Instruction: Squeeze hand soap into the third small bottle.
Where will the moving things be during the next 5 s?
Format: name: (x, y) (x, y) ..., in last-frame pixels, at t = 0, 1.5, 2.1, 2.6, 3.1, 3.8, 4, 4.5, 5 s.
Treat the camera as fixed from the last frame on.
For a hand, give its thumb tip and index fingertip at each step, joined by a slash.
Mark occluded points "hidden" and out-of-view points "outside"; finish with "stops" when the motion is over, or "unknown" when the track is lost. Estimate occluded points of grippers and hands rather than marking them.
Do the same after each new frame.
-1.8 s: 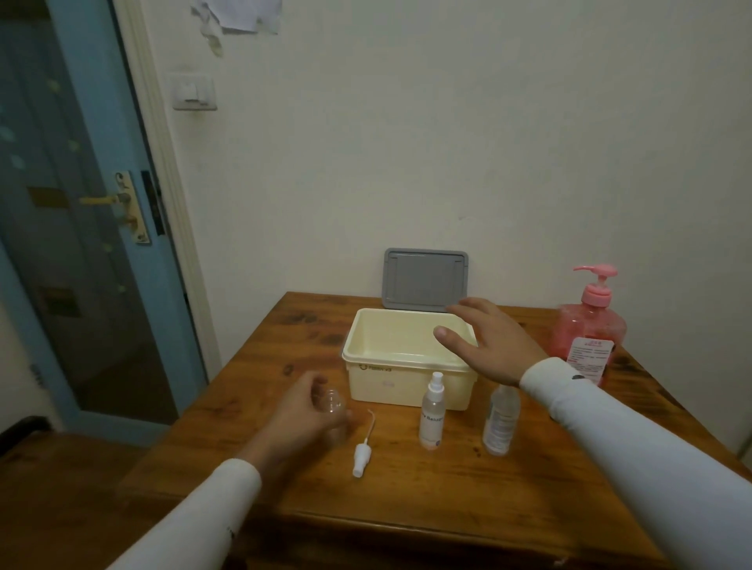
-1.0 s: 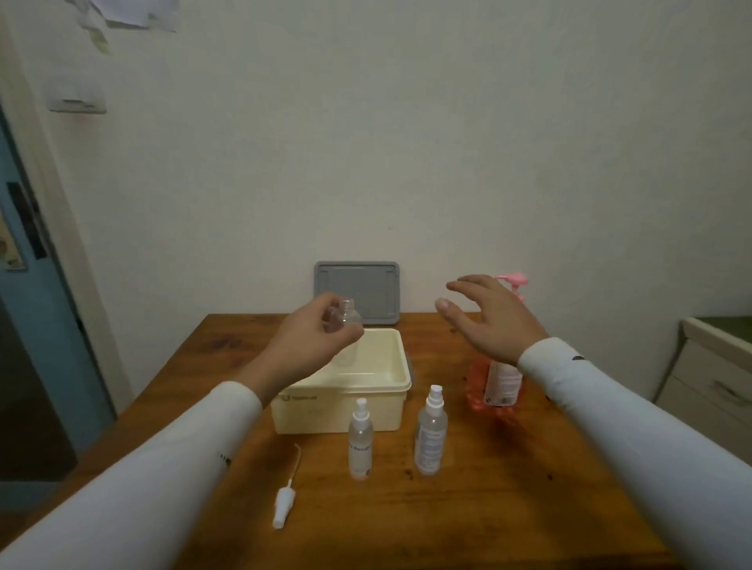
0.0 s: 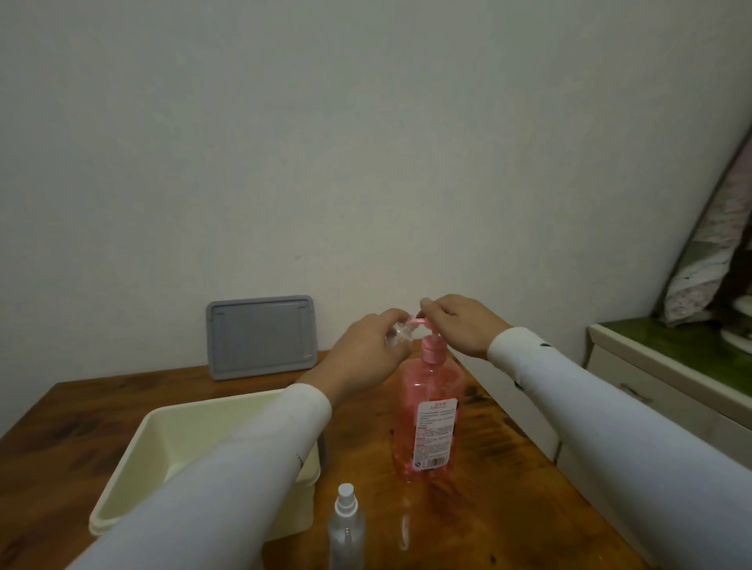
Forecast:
right hand: (423, 297)/(420, 320) (430, 312)/(427, 336) (428, 318)/(424, 343) (428, 312)/(423, 333) (429, 306)/(422, 327) (427, 320)/(419, 342) (428, 311)/(419, 331) (429, 314)/(421, 336) (428, 316)/(420, 339)

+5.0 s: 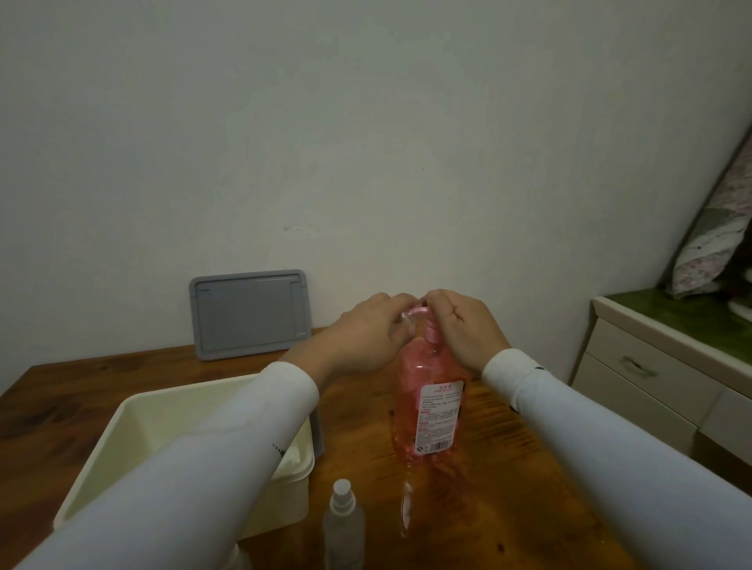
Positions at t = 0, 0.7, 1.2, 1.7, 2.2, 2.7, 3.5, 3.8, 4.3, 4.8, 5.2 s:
small clear plastic bottle: (404, 324) (405, 313) (405, 317) (405, 323) (407, 323) (399, 322) (399, 314) (400, 314) (402, 307) (401, 308) (400, 316)
right hand: (433, 291)/(423, 316) (436, 283)/(418, 301) (435, 287)/(422, 309) (433, 293)/(427, 321) (433, 297)/(426, 322) (433, 292)/(417, 313) (434, 287)/(419, 305) (436, 287)/(423, 309) (436, 281)/(423, 302) (434, 281)/(423, 302) (433, 291)/(422, 313)

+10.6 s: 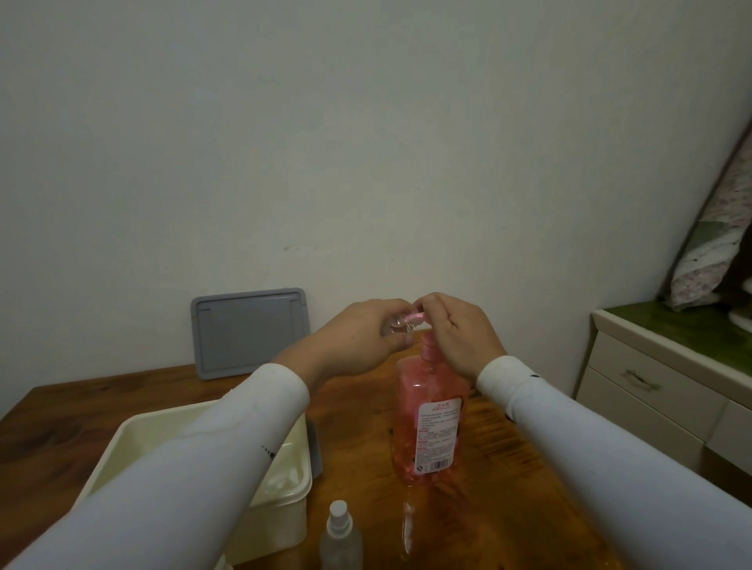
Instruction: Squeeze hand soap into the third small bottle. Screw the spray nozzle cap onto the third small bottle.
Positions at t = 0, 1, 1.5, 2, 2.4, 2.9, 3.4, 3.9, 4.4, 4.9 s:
small clear plastic bottle: (394, 329) (373, 345) (316, 346) (91, 475) outside outside outside (94, 540) (128, 521) (152, 506)
white spray nozzle cap with tube: hidden hidden hidden outside outside outside (32, 510) (144, 370) (168, 362) (163, 419)
left hand: (415, 330)/(420, 304) (400, 339)/(400, 316) (341, 334)/(338, 302) (130, 444)/(133, 398) outside outside (25, 566)/(33, 487) (136, 526)/(132, 459) (167, 510)/(164, 444) (188, 496)/(179, 424)
right hand: (428, 299)/(415, 319) (431, 273)/(426, 290) (398, 286)/(388, 277) (203, 442)/(210, 399) outside outside (38, 506)/(51, 454) (152, 357)/(162, 326) (174, 353)/(184, 318) (164, 413)/(173, 380)

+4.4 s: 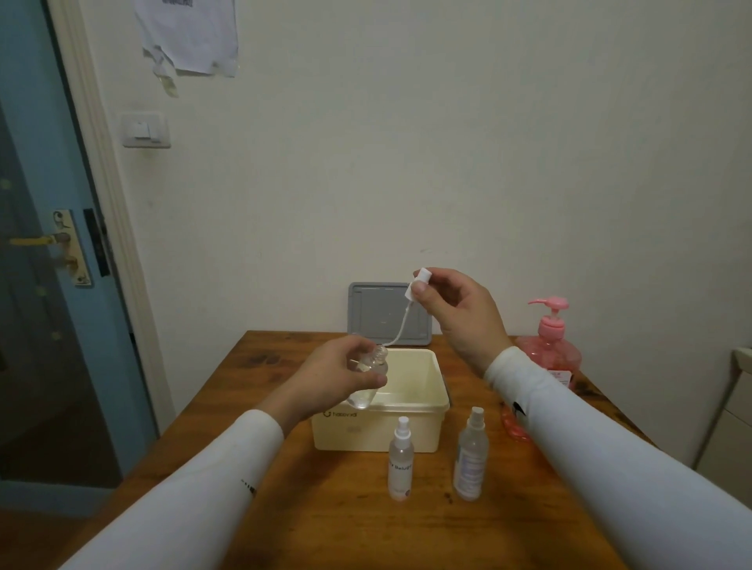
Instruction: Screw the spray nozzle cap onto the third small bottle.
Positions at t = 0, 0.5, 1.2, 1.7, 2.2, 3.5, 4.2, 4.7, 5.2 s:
small clear plastic bottle: (367, 378) (384, 369) (396, 365) (394, 358) (395, 356) (391, 358) (392, 358) (390, 358) (400, 361)
white spray nozzle cap with tube: (417, 286) (400, 320) (413, 319) (412, 307) (413, 308) (410, 310) (409, 312) (407, 313) (417, 314)
left hand: (388, 376)/(382, 345) (407, 365)/(395, 333) (420, 353)/(411, 328) (417, 346)/(407, 322) (419, 344)/(410, 319) (418, 344)/(401, 309) (418, 343)/(394, 307) (414, 343)/(391, 307) (421, 349)/(401, 313)
right hand: (417, 283)/(416, 269) (398, 319)/(397, 306) (412, 320)/(407, 308) (412, 308)/(406, 300) (405, 311)/(410, 301) (403, 312)/(399, 319) (405, 315)/(402, 321) (408, 313)/(396, 325) (403, 315)/(393, 327)

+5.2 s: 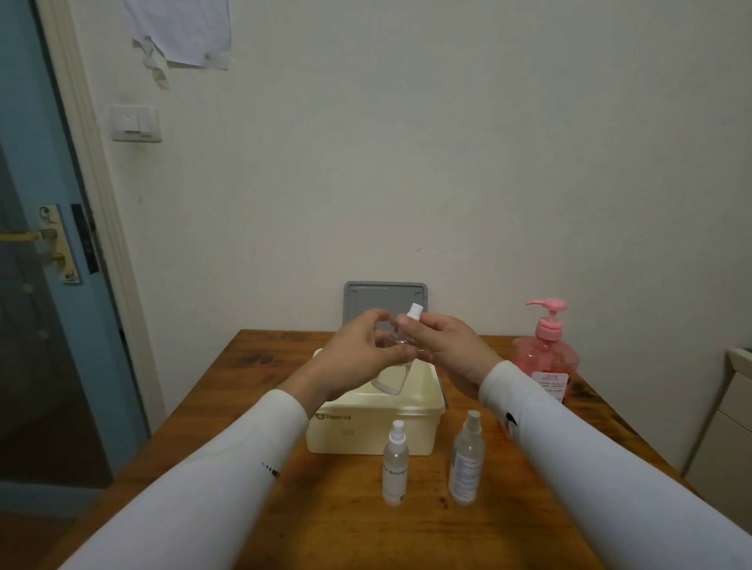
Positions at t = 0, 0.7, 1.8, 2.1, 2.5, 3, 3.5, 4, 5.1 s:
small clear plastic bottle: (395, 364) (399, 355) (405, 347) (407, 356) (395, 358) (385, 360) (379, 348) (400, 372) (416, 412)
white spray nozzle cap with tube: (412, 316) (408, 305) (413, 292) (415, 301) (404, 305) (395, 310) (383, 308) (401, 339) hidden
left hand: (416, 352)/(396, 315) (420, 336)/(409, 332) (418, 323)/(426, 325) (417, 335)/(429, 335) (412, 340)/(419, 339) (404, 343)/(408, 338) (398, 331)/(388, 325) (412, 361)/(407, 360) (423, 394)/(413, 401)
right hand: (397, 317)/(387, 329) (403, 309)/(396, 313) (402, 297)/(392, 309) (410, 304)/(390, 312) (394, 309)/(384, 321) (386, 315)/(378, 323) (437, 277)/(422, 289) (463, 305)/(449, 318) (451, 332)/(444, 341)

